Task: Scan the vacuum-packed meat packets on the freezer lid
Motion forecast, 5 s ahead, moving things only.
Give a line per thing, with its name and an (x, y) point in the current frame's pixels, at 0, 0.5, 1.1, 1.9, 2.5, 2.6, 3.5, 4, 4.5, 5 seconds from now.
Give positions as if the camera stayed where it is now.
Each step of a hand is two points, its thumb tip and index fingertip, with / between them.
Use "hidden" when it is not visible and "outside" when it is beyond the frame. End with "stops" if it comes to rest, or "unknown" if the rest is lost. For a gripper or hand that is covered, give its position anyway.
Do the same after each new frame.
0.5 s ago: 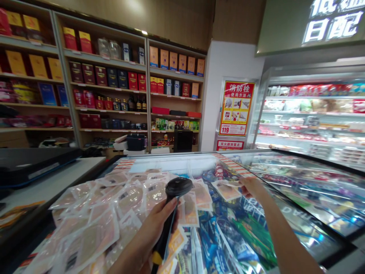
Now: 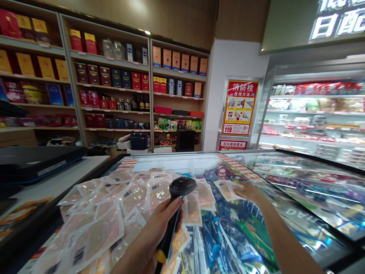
clear vacuum-packed meat packet: (225, 190) (225, 190) (225, 190) (225, 190) (225, 190) (225, 190) (225, 179) (218, 177) stops
clear vacuum-packed meat packet: hidden hidden (214, 176) (213, 177) (200, 186) (200, 185) (202, 191) stops

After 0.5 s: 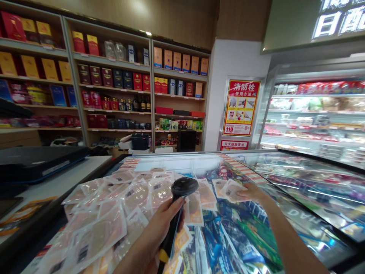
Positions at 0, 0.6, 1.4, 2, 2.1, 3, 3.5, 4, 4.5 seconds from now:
clear vacuum-packed meat packet: (221, 188) (221, 188) (221, 188) (221, 188) (221, 188) (226, 179) (220, 178) stops
clear vacuum-packed meat packet: hidden (216, 176) (214, 177) (201, 186) (201, 186) (203, 191) stops

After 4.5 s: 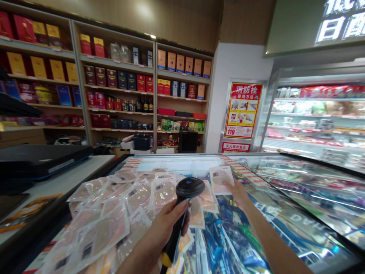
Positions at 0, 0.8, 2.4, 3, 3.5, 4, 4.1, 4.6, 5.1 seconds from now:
black and yellow barcode scanner: (182, 211) (177, 206) (165, 202) (173, 206) (159, 198) (158, 201) (159, 203) (165, 205) (166, 206)
clear vacuum-packed meat packet: (221, 180) (202, 192) (189, 186) (189, 186) (189, 185) (205, 180) (210, 176) (208, 177) (217, 175)
left hand: (189, 200)/(190, 210) (182, 194)/(184, 204) (169, 196)/(170, 191) (174, 199)/(172, 191) (161, 192)/(166, 193) (160, 191)/(169, 193) (162, 192)/(171, 194) (168, 197)/(176, 200) (169, 197)/(177, 200)
right hand: (225, 181)/(223, 178) (206, 190)/(204, 184) (171, 201)/(163, 197) (173, 197)/(168, 195) (190, 177)/(192, 174) (207, 180)/(206, 179) (211, 179)/(210, 176) (211, 180)/(210, 176) (220, 179)/(219, 175)

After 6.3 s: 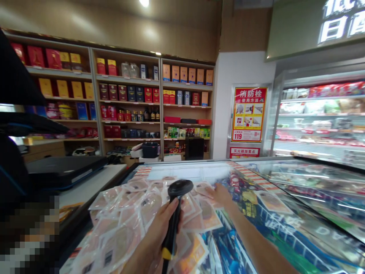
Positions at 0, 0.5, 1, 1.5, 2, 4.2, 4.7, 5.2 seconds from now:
black and yellow barcode scanner: (175, 210) (179, 204) (188, 209) (195, 216) (193, 221) (199, 231) (197, 225) (190, 224)
clear vacuum-packed meat packet: (206, 191) (220, 186) (219, 188) (219, 189) hidden (277, 207) stops
left hand: (179, 198)/(183, 204) (184, 196)/(186, 204) (193, 201)/(195, 206) (201, 206)/(202, 213) (199, 210)/(202, 215) (205, 221)/(209, 230) (204, 215)/(206, 222) (195, 211)/(199, 219)
right hand: (208, 189)/(214, 186) (223, 188)/(223, 185) (222, 191)/(221, 189) (222, 192)/(221, 189) unknown

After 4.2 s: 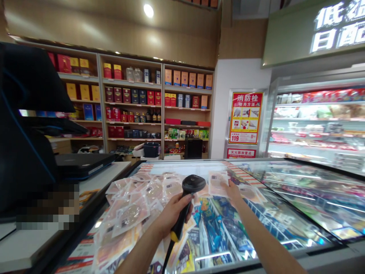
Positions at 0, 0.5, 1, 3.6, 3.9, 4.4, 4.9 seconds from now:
black and yellow barcode scanner: (187, 201) (186, 198) (182, 198) (175, 204) (177, 203) (174, 204) (171, 204)
clear vacuum-packed meat packet: (218, 183) (214, 183) (220, 184) (247, 194) (247, 194) (247, 194) hidden
clear vacuum-packed meat packet: hidden hidden hidden hidden (209, 184) (233, 188) (243, 191)
left hand: (191, 195)/(194, 201) (191, 191)/(192, 197) (185, 189)/(188, 196) (178, 194)/(181, 200) (180, 195)/(182, 202) (177, 194)/(181, 200) (174, 194)/(178, 201)

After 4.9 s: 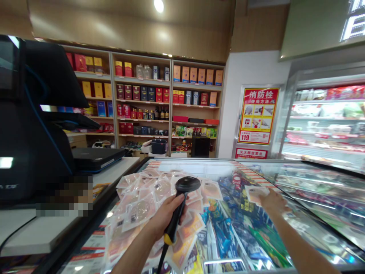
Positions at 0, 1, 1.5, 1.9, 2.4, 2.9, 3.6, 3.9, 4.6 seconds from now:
black and yellow barcode scanner: (180, 204) (180, 203) (188, 205) (189, 206) (191, 206) (184, 201) (180, 205) (176, 206) (165, 204)
clear vacuum-packed meat packet: (211, 190) (218, 184) (220, 185) (219, 185) (219, 185) (239, 190) (256, 193) (257, 196) (257, 196)
left hand: (184, 194)/(188, 201) (184, 195)/(186, 203) (193, 195)/(194, 203) (194, 195)/(196, 202) (196, 198)/(196, 204) (188, 192)/(189, 201) (184, 195)/(186, 203) (181, 195)/(183, 203) (169, 194)/(172, 201)
right hand: (259, 192)/(267, 189) (223, 185)/(223, 183) (222, 186)/(223, 185) (222, 186)/(222, 184) (222, 186)/(221, 184) (243, 190)/(245, 190) (247, 188)/(251, 183) (210, 186)/(216, 185) unknown

